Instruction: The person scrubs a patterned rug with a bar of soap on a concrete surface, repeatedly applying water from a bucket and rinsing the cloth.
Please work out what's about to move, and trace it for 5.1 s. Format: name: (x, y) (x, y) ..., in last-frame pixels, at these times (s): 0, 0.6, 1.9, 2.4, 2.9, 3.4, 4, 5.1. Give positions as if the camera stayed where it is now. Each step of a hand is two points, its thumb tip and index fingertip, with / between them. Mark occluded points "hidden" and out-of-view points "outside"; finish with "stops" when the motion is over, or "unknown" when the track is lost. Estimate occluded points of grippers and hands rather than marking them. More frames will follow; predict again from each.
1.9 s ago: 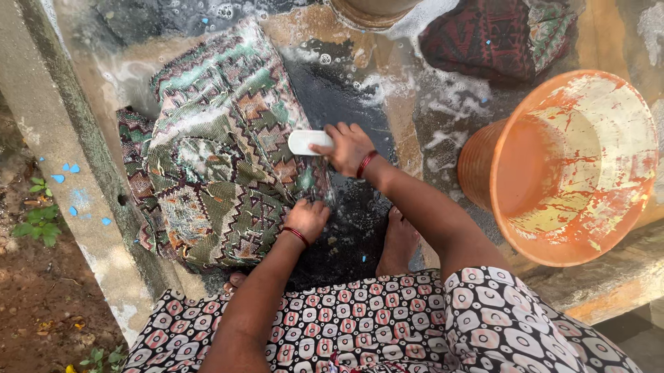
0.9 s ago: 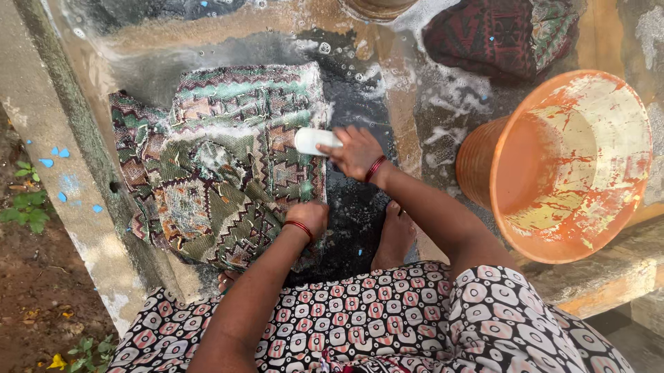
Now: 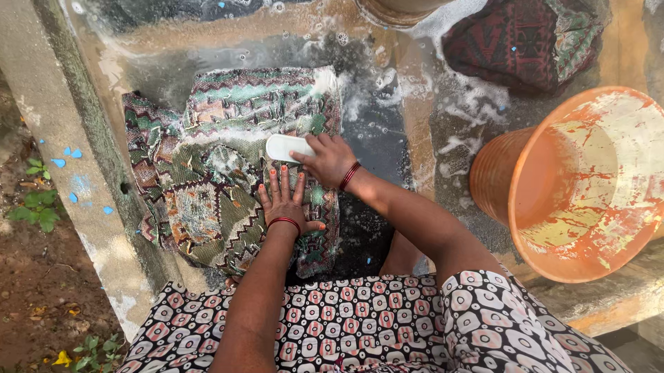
white scrub brush: (290, 149) (313, 89) (342, 79) (340, 59) (336, 61) (324, 98) (300, 135) (277, 119)
right hand: (307, 155)/(297, 141) (316, 120)/(310, 104) (340, 113)/(336, 95) (331, 87)/(331, 71) (328, 100)/(329, 83) (327, 128)/(321, 111) (316, 147)/(309, 133) (291, 142)/(279, 127)

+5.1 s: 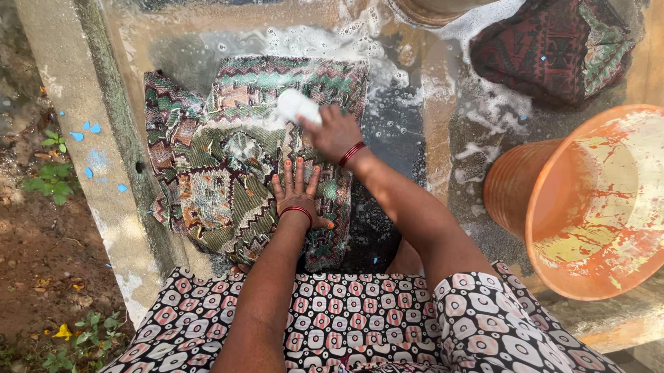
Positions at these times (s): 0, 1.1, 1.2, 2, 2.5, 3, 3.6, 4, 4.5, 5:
white scrub brush: (301, 110) (366, 76) (335, 87) (361, 79) (359, 86) (344, 96) (346, 47) (348, 47) (381, 59) (383, 61)
right hand: (313, 134)/(302, 118) (357, 107)/(353, 90) (338, 121)/(330, 104) (361, 110)/(355, 95) (363, 117)/(354, 103) (352, 126)/(342, 108) (345, 82)/(338, 65) (345, 77)/(341, 60) (368, 87)/(368, 66) (380, 92)/(377, 72)

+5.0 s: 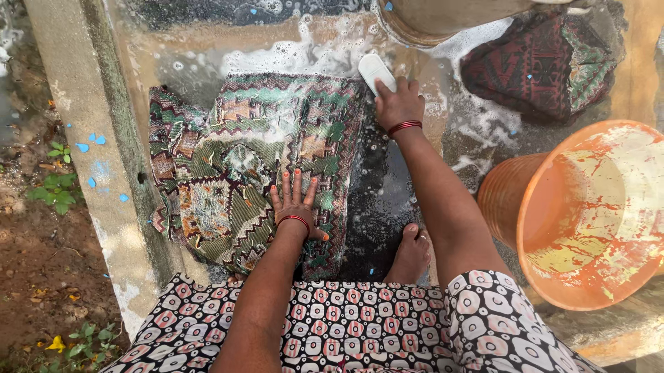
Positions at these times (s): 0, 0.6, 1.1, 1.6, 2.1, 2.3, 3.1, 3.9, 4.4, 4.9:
green patterned rug: (254, 171) (254, 171) (254, 171) (254, 171) (249, 163) (251, 165) (248, 254) (272, 214) (475, 163) (368, 169)
white scrub brush: (378, 77) (362, 96) (338, 90) (330, 102) (412, 104) (409, 128) (365, 145) (455, 160) (532, 174) (380, 185)
right hand: (375, 106)/(372, 88) (366, 129)/(360, 111) (344, 121)/(341, 104) (338, 125)/(336, 107) (415, 105)/(415, 96) (421, 119)/(401, 122) (365, 158)/(354, 135) (288, 217)/(312, 181) (613, 143)/(610, 119) (379, 216)/(380, 191)

